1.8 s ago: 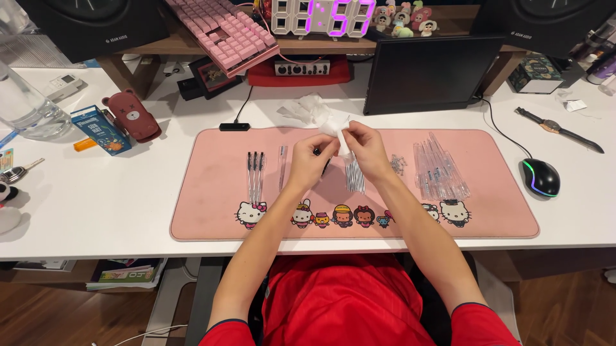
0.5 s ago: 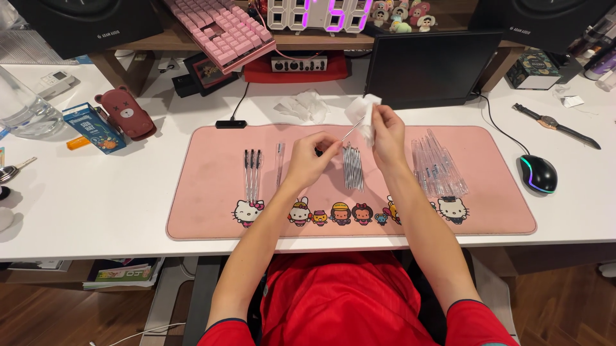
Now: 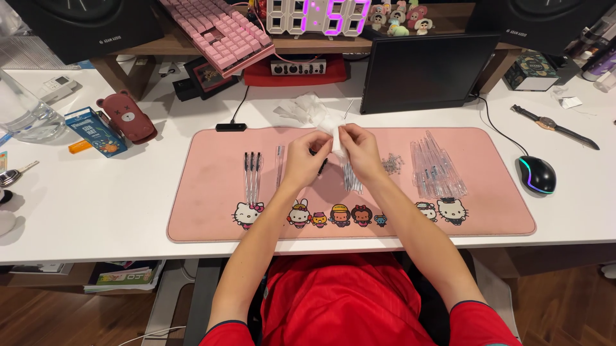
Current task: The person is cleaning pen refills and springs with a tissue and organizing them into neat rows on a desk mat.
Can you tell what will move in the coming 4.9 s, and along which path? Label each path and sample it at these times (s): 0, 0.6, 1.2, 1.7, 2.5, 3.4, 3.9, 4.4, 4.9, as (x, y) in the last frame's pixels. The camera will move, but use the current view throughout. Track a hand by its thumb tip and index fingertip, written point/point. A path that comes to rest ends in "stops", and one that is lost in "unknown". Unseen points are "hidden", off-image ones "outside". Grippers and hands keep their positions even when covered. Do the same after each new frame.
white tissue: (333, 130) (350, 123) (349, 127) (333, 132) (374, 113) (332, 117) stops
thin pen refill: (345, 112) (345, 138) (341, 120) (347, 113) (357, 134) (307, 104) (334, 123) (346, 128) (358, 123)
left hand: (333, 141)/(335, 141) (342, 148)/(343, 149) (333, 140)/(335, 142) (333, 142)/(337, 145) (343, 155)/(344, 156) (306, 127)/(309, 128) (325, 142)/(329, 145) (320, 139)/(326, 141) (283, 155)/(272, 158)
right hand: (339, 130)/(334, 129) (362, 114)/(357, 116) (361, 117)/(355, 117) (339, 129)/(336, 133) (386, 107)/(382, 108) (336, 116)/(335, 114) (345, 118)/(340, 107) (355, 116)/(363, 98) (367, 110)/(370, 95)

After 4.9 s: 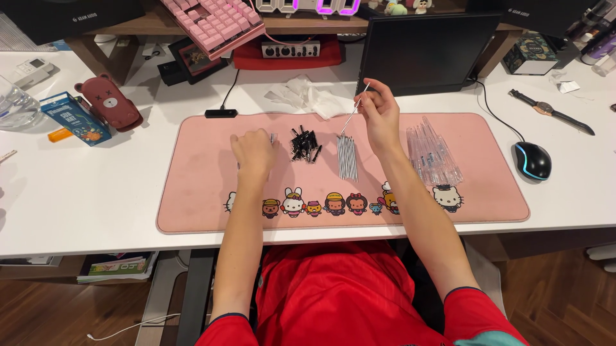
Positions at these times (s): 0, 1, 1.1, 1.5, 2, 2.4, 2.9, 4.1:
thin pen refill: (354, 109) (355, 108) (355, 108) (355, 107) (328, 126) (315, 140) (313, 143) (286, 120)
clear pen barrel: hidden (310, 148) (310, 148) (312, 148) (310, 148) (311, 146) (310, 146) (285, 123)
left hand: (276, 143)/(265, 146) (324, 128)/(338, 126) (325, 128)/(338, 125) (327, 130)/(340, 125) (323, 128)/(334, 123) (323, 128)/(333, 122) (320, 127)/(331, 121) (284, 105)/(292, 100)
right hand: (364, 95)/(367, 79) (376, 90)/(382, 79) (376, 91)/(382, 79) (372, 91)/(378, 80) (342, 106)/(345, 97) (335, 110)/(335, 106) (334, 113)/(332, 110) (313, 160)/(315, 153)

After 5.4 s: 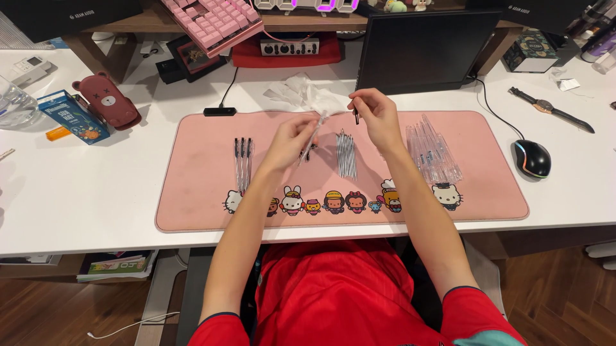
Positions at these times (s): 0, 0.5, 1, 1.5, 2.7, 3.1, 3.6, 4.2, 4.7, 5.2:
white tissue: (328, 100) (328, 100) (328, 100) (328, 100) (307, 108) (315, 112) stops
clear pen barrel: (312, 137) (283, 133) hidden hidden hidden hidden hidden hidden hidden hidden
black pen clicker: (356, 114) (353, 118) (345, 121) (310, 116) hidden hidden hidden hidden hidden hidden
left hand: (317, 125)/(322, 121) (284, 135)/(276, 134) (284, 135)/(274, 133) (310, 127)/(309, 127) (315, 131)/(316, 126) (311, 133)/(313, 127) (309, 121)/(312, 137) (307, 120)/(312, 134) (311, 125)/(312, 130) (311, 125)/(310, 127)
right hand: (355, 100)/(349, 95) (351, 102)/(345, 99) (342, 106)/(339, 102) (312, 109)/(308, 100) (315, 118)/(315, 108) (318, 120)/(320, 119) stops

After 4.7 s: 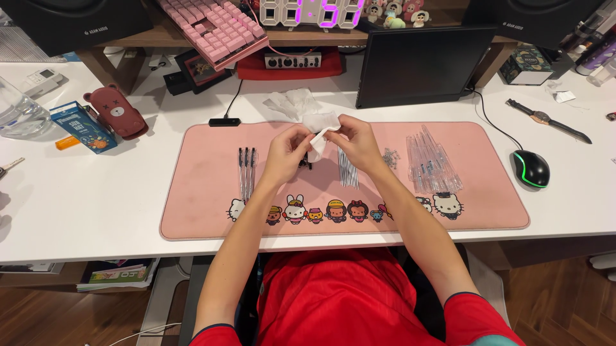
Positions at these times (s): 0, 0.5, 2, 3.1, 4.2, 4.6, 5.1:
left hand: (314, 134)/(315, 139) (314, 135)/(312, 136) (314, 138)/(288, 127) (315, 135)/(321, 141) (315, 141)/(320, 145) (308, 131)/(312, 143) (308, 131)/(313, 144)
right hand: (323, 133)/(326, 132) (321, 133)/(324, 132) (314, 136)/(313, 133) (324, 124)/(323, 124) (324, 125)/(323, 126) stops

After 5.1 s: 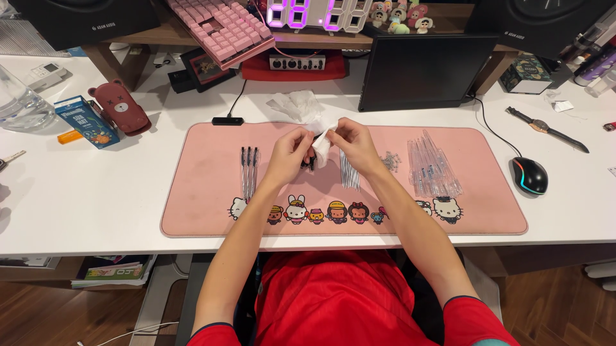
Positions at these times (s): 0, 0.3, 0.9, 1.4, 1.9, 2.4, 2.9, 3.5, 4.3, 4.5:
white tissue: (321, 133) (321, 132) (342, 106) (326, 111) stops
clear pen barrel: hidden hidden hidden hidden hidden hidden (285, 145) (321, 153) stops
black pen clicker: hidden (316, 136) (302, 117) (300, 119) (308, 132) (311, 123) (337, 130) (344, 123) stops
left hand: (312, 133)/(316, 146) (310, 130)/(315, 144) (291, 120)/(299, 131) (289, 122)/(295, 125) (308, 136)/(303, 126) (302, 134)/(296, 125) (286, 151)/(278, 151) (324, 153)/(325, 149) stops
right hand: (323, 132)/(324, 132) (324, 131)/(327, 132) (355, 106)/(353, 105) (329, 115)/(325, 106) (313, 131)/(310, 123) (327, 126)/(318, 121) (341, 119)/(339, 112) (355, 111)/(353, 105) stops

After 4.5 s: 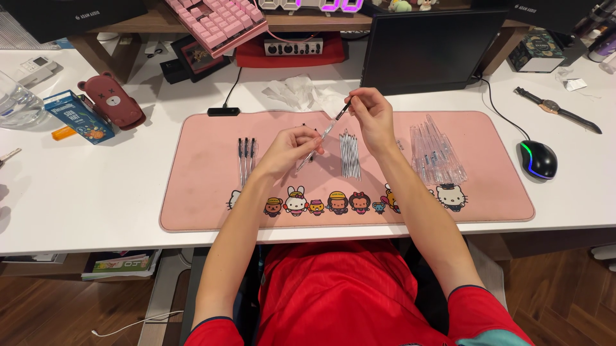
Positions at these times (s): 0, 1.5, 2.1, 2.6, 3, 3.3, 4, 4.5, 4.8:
thin pen refill: (319, 142) (310, 147) (320, 142) (318, 138) (319, 142) (320, 143) (319, 135) (313, 109) (304, 109)
clear pen barrel: (317, 145) (309, 148) (320, 142) (318, 138) (319, 142) (320, 143) (319, 135) (313, 109) (304, 109)
black pen clicker: (343, 111) (326, 123) (332, 109) (327, 107) (330, 109) (332, 110) (339, 106) (346, 103) (337, 114)
left hand: (322, 143)/(324, 141) (318, 141)/(319, 139) (320, 141)/(326, 142) (318, 139)/(324, 138) (320, 141)/(325, 140) (321, 143)/(326, 138) (320, 141)/(326, 137) (260, 100)/(306, 106) (296, 119)/(303, 105)
right hand: (352, 97)/(351, 91) (331, 115)/(328, 111) (336, 112)/(334, 94) (320, 130)/(330, 94) (323, 124)/(326, 94) (322, 121)/(319, 126) (326, 117)/(321, 118) (343, 104)/(337, 103) (332, 116)/(328, 110)

